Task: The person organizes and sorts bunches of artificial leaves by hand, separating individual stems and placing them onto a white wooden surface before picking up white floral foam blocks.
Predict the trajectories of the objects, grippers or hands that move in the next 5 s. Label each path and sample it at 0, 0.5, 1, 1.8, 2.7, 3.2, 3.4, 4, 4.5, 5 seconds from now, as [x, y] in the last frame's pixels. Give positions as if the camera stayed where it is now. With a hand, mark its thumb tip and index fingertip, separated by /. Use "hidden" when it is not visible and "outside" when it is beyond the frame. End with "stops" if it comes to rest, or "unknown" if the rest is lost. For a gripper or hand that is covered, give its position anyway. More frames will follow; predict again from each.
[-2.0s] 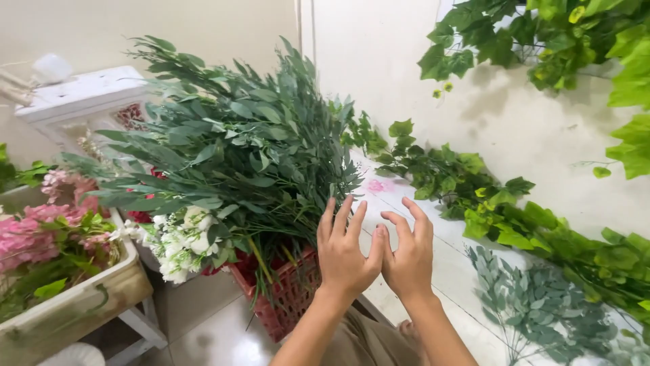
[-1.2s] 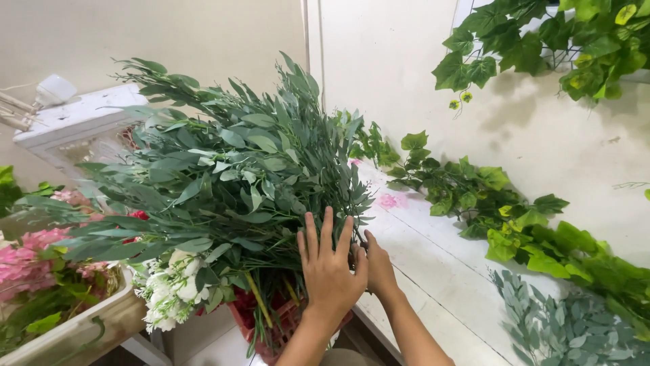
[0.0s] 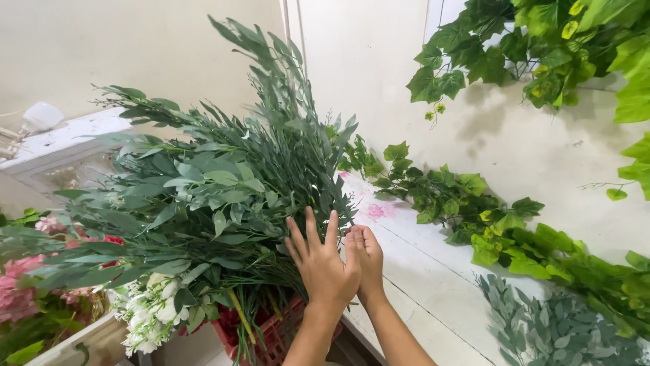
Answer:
grey-green artificial willow leaf spray: [300, 127] [306, 101] [320, 90] [386, 133] [457, 134] [578, 243] [636, 287] outside outside outside
left hand: [349, 236]/[334, 211] [363, 218]/[342, 190] [388, 211]/[365, 176] [398, 224]/[379, 205] [454, 240]/[444, 208] [557, 344]/[549, 316] outside/[604, 356] outside outside outside
right hand: [354, 228]/[347, 239] [358, 216]/[346, 220] [366, 202]/[356, 209] [410, 229]/[395, 235] [458, 242]/[439, 236] [553, 355]/[520, 361] outside outside outside outside

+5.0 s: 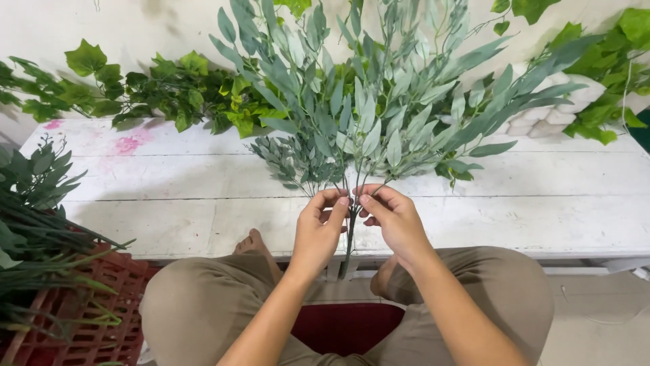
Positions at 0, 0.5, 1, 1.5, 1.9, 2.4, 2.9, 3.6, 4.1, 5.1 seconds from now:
grey-green artificial willow leaf spray: [366, 122] [355, 131] [356, 139] [353, 136] [358, 139] [364, 143] [363, 129] [332, 135] [339, 140] [348, 137]
left hand: [343, 200]/[346, 194] [329, 190]/[337, 189] [336, 194]/[334, 185] [331, 191]/[329, 183] [331, 190]/[330, 181] [345, 190]/[350, 197] [359, 197]/[357, 197] [337, 198]/[327, 195] [347, 206]/[343, 200] [354, 207]/[354, 202]
right hand: [362, 198]/[356, 192] [365, 201]/[355, 202] [369, 201]/[360, 201] [368, 201]/[360, 200] [366, 202]/[359, 201] [371, 198]/[361, 195] [353, 207]/[352, 218] [357, 204]/[354, 202] [365, 194]/[354, 204] [369, 195]/[363, 208]

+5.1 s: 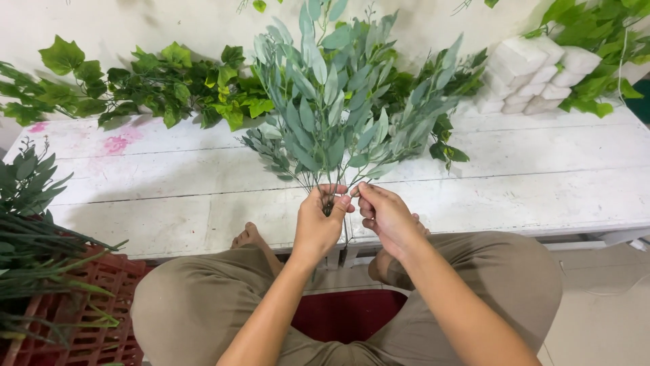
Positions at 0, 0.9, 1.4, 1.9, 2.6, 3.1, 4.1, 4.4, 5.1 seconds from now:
grey-green artificial willow leaf spray: [335, 124] [317, 124] [320, 120] [322, 122] [329, 125] [360, 139] [337, 155] [329, 150] [303, 147]
left hand: [345, 196]/[345, 191] [338, 198]/[336, 191] [336, 197]/[333, 190] [341, 198]/[336, 190] [333, 192]/[331, 189] [341, 188]/[327, 198] [327, 193]/[332, 196] [320, 191]/[328, 194] [307, 187]/[313, 189]
right hand: [360, 183]/[355, 196] [348, 191]/[345, 191] [356, 186]/[354, 179] [352, 189]/[350, 188] [348, 186]/[344, 181] [356, 183]/[355, 188] [340, 215]/[341, 222] [332, 213]/[335, 219] [320, 215]/[328, 211]

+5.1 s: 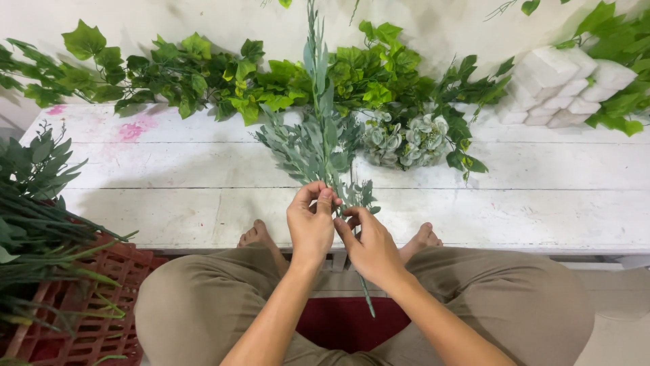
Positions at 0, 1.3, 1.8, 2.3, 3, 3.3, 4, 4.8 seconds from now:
grey-green artificial willow leaf spray: [323, 147] [361, 149] [353, 146] [338, 155] [390, 151] [393, 157] [386, 159] [396, 164]
left hand: [324, 189]/[330, 192] [337, 184]/[338, 187] [349, 193]/[350, 189] [342, 195]/[347, 194] [362, 214]/[364, 206] [362, 217]/[368, 203] [363, 220]/[371, 205] [367, 228]/[380, 215]
right hand: [336, 219]/[344, 215] [356, 215]/[360, 217] [355, 215]/[357, 214] [349, 218]/[353, 204] [371, 193]/[372, 183] [373, 191]/[381, 184] [377, 191]/[382, 190] [378, 188]/[383, 183]

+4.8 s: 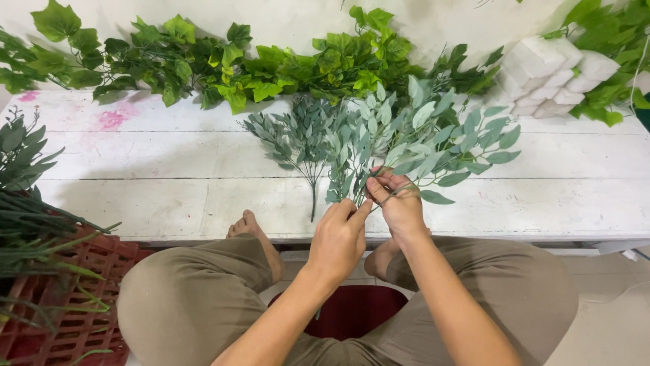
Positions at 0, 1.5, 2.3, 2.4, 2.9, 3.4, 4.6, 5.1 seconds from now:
grey-green artificial willow leaf spray: [386, 153] [371, 131] [348, 145] [341, 146] [353, 150] [342, 160] [341, 152] [333, 152]
left hand: [357, 217]/[370, 204] [359, 203]/[364, 194] [362, 204]/[362, 198] [359, 203]/[359, 198] [360, 201]/[364, 198] [345, 203]/[345, 186] [347, 202]/[350, 187] [343, 199]/[341, 197]
right hand: [368, 177]/[373, 172] [376, 182]/[376, 177] [374, 180]/[370, 176] [369, 177]/[367, 180] [377, 180]/[369, 191] stops

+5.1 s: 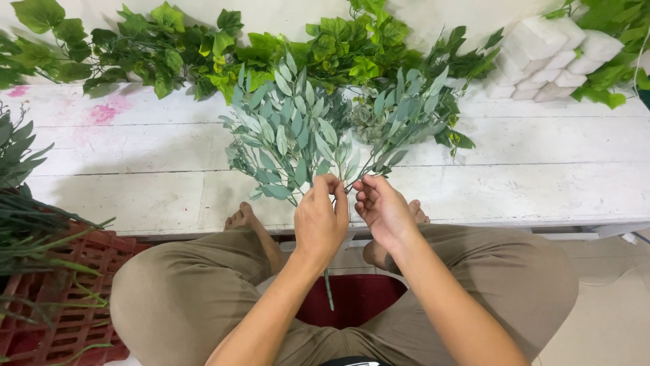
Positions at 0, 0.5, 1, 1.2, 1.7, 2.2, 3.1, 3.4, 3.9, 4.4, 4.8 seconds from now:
grey-green artificial willow leaf spray: [327, 140] [328, 138] [345, 142] [347, 144] [333, 138] [375, 134] [354, 120] [364, 116] [375, 115] [368, 120] [368, 116]
left hand: [339, 188]/[336, 187] [342, 192]/[341, 190] [351, 198]/[351, 196] [356, 204]/[356, 198] [342, 195]/[348, 186] [339, 192]/[337, 175] [334, 185]/[334, 183] [338, 190]/[334, 182] [340, 189]/[331, 184] [338, 190]/[330, 186] [338, 191]/[331, 190]
right hand: [363, 177]/[360, 181] [368, 173]/[370, 175] [378, 169]/[380, 159] [379, 168]/[380, 159] [347, 179]/[345, 187] [373, 170]/[370, 167] [363, 182]/[366, 188] [362, 178]/[363, 170] [354, 181]/[353, 174] [349, 182]/[352, 176] [345, 181]/[350, 170]

